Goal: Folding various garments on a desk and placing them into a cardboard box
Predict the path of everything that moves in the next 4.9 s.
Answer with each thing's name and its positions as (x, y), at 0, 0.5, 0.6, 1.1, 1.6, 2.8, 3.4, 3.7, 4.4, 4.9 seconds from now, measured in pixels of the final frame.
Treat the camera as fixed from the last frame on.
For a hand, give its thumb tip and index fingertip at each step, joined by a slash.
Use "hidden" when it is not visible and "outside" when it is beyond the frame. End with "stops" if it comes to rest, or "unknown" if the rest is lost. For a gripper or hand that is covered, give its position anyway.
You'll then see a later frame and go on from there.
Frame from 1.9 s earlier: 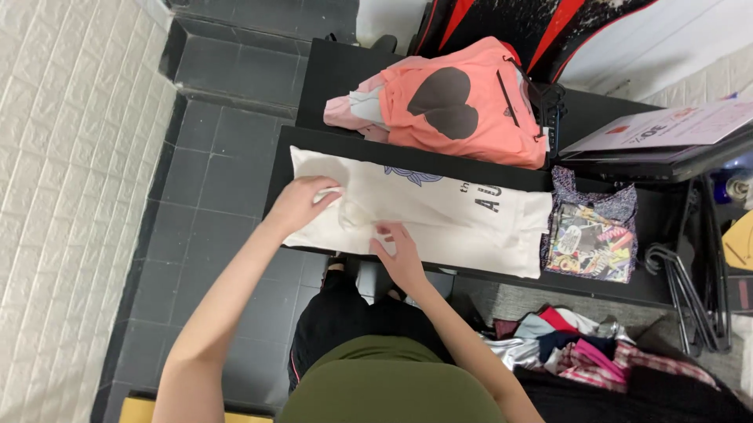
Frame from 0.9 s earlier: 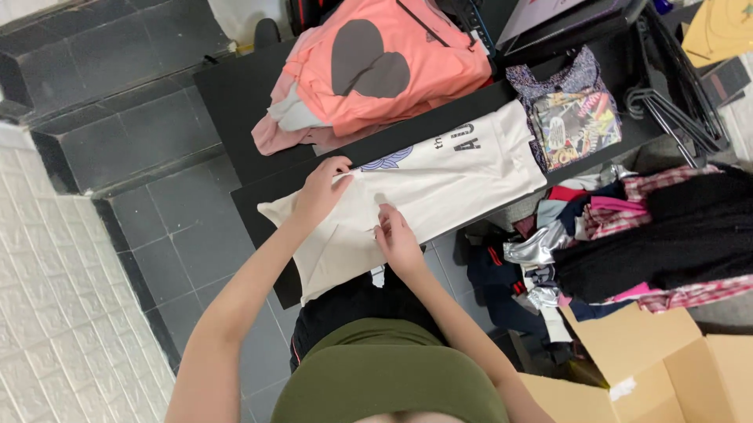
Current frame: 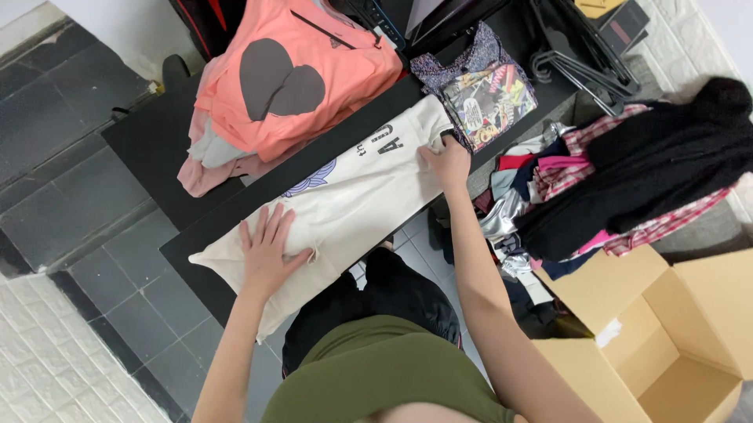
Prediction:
white unicorn T-shirt: (341, 209) (313, 232) (309, 234) (308, 238) (312, 232) (350, 194) (360, 190) (359, 197) (360, 213) (433, 156)
left hand: (312, 250)/(292, 213) (346, 174)/(347, 182) (355, 171)/(335, 164) (328, 190)/(306, 175) (271, 301)/(246, 312) (405, 233)/(388, 233) (359, 208)/(345, 173) (357, 228)/(330, 198) (338, 224)/(306, 200) (427, 169)/(401, 149)
right hand: (419, 150)/(441, 144) (367, 217)/(359, 196) (367, 220)/(360, 202) (363, 255)/(353, 249) (304, 239)/(293, 230) (361, 142)/(349, 134) (379, 238)/(364, 227) (400, 206)/(389, 198) (395, 224)/(396, 212) (485, 144)/(480, 132)

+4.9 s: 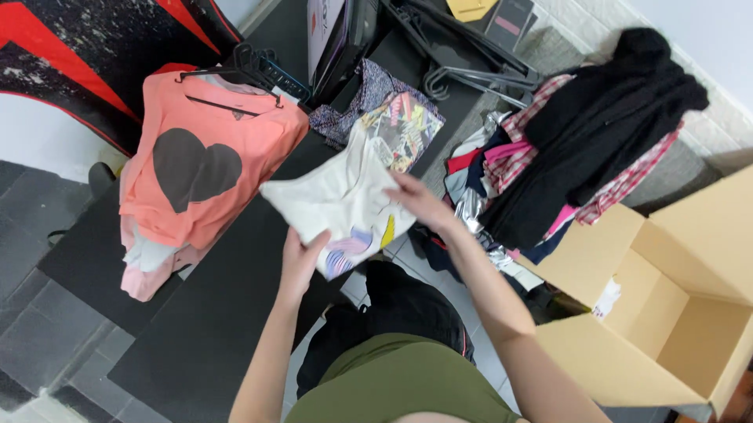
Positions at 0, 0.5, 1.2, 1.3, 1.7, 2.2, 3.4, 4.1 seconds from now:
white unicorn T-shirt: (344, 206) (375, 114) stops
coral T-shirt with gray heart: (206, 159) (206, 159) (206, 159) (206, 159) (202, 152) (204, 156) outside outside
black plastic hanger: (231, 87) (231, 87) (231, 87) (231, 87) (224, 84) (223, 78) outside outside
left hand: (330, 229)/(307, 211) (373, 143)/(346, 131) (317, 203)/(314, 195) (294, 230)/(292, 223) (277, 261)/(276, 254) (281, 265)/(281, 255) outside outside
right hand: (377, 191)/(375, 175) (413, 73)/(409, 69) (360, 145)/(355, 110) (349, 128)/(350, 105) (267, 91)/(277, 86) (271, 95)/(263, 86) outside outside

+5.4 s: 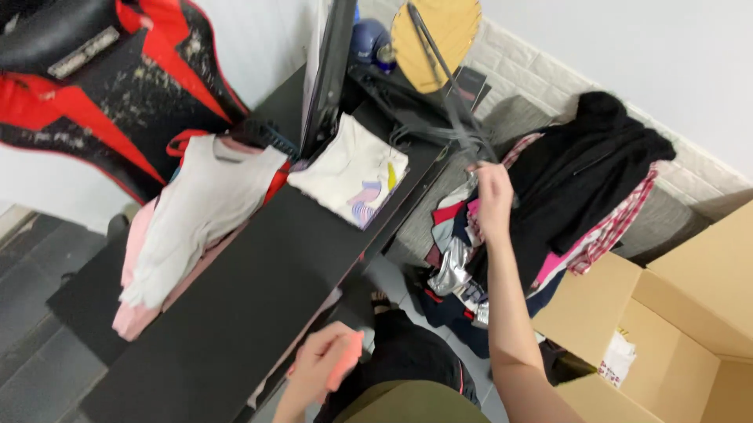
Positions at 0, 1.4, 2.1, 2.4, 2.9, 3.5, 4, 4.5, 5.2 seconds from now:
coral T-shirt with gray heart: (344, 358) (421, 282) outside outside outside outside outside outside outside
left hand: (354, 337)/(352, 356) (417, 273)/(412, 281) outside outside outside outside outside outside outside
right hand: (484, 169)/(469, 172) (428, 298)/(433, 302) outside outside outside outside outside outside outside

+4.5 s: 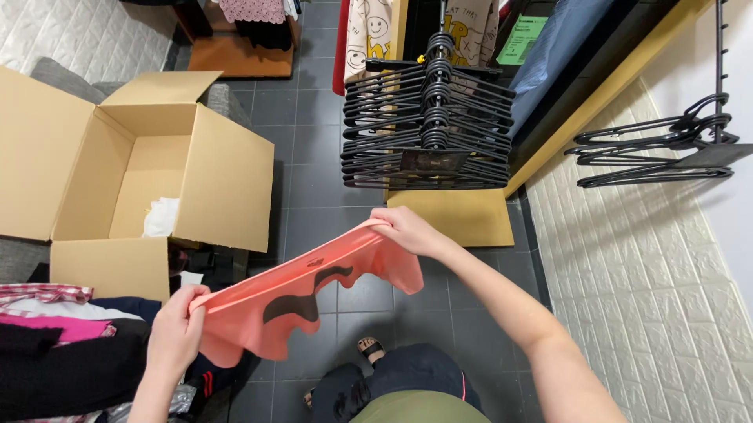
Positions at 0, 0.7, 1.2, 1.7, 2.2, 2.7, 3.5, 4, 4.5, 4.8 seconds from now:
coral T-shirt with gray heart: (304, 294) (294, 284) (240, 320) outside outside outside outside outside outside outside
left hand: (198, 304)/(210, 299) (191, 316)/(196, 311) (142, 415)/(128, 396) outside outside outside outside outside outside outside
right hand: (373, 223)/(380, 237) (383, 202)/(378, 206) (313, 238)/(313, 235) (157, 379)/(168, 370) outside outside outside outside outside outside

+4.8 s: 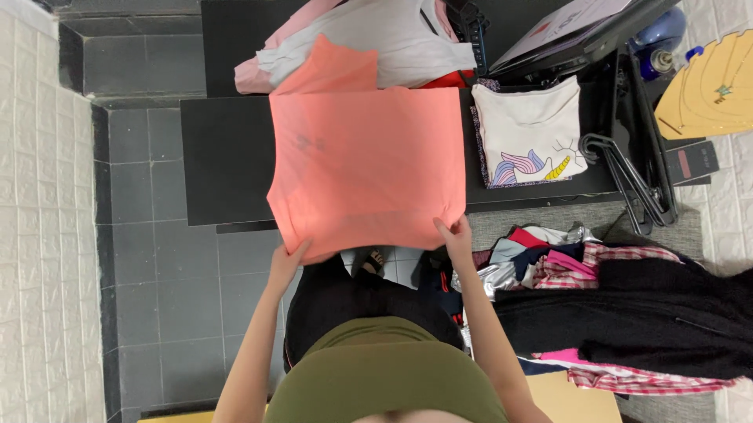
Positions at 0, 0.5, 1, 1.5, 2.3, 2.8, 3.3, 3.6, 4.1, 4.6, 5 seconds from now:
coral T-shirt with gray heart: (367, 162) (366, 176) (364, 169) (366, 132) (362, 126) (354, 120) (357, 129) (354, 110) (356, 104) (357, 93) (360, 142)
left hand: (308, 242)/(306, 243) (294, 260)/(299, 262) (294, 256)/(289, 252) (278, 133)/(282, 137) (325, 184)/(317, 148) (297, 110)/(286, 88) (330, 37)/(307, 52) (303, 11)/(296, 20) outside outside/(279, 1) (289, 171)/(293, 159)
right hand: (435, 221)/(447, 213) (444, 243)/(444, 236) (470, 228)/(476, 207) (465, 141)/(463, 139) (405, 160)/(413, 131) (416, 135)/(423, 115) (393, 58)/(403, 83) (378, 45)/(385, 55) (406, 67)/(408, 66) (419, 56)/(427, 41) (438, 145)/(435, 139)

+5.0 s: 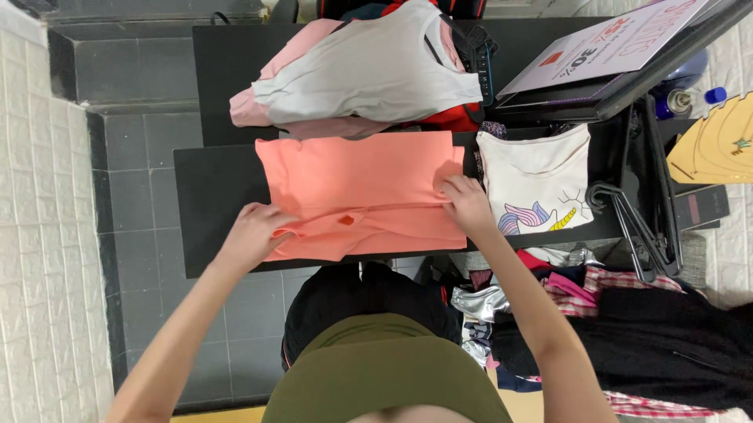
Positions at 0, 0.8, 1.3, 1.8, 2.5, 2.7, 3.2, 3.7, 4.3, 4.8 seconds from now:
coral T-shirt with gray heart: (362, 196) (371, 203) (362, 204) (374, 207) (383, 197) (379, 194) (373, 191) (420, 184) (414, 194) (421, 200)
left hand: (290, 232)/(293, 220) (314, 166)/(310, 141) (408, 170)/(410, 165) (448, 156)/(443, 160) (350, 152)/(344, 132) (331, 178)/(308, 148) (326, 163)/(313, 148) (429, 124)/(423, 105) (390, 164)/(380, 137) (426, 190)/(400, 161)
right hand: (443, 195)/(440, 189) (447, 175)/(451, 154) (451, 215)/(461, 203) (450, 219)/(465, 217) (358, 260)/(362, 243) (328, 262)/(327, 235) (339, 249)/(330, 243) (458, 232)/(458, 228) (452, 218)/(465, 217) (444, 219)/(449, 211)

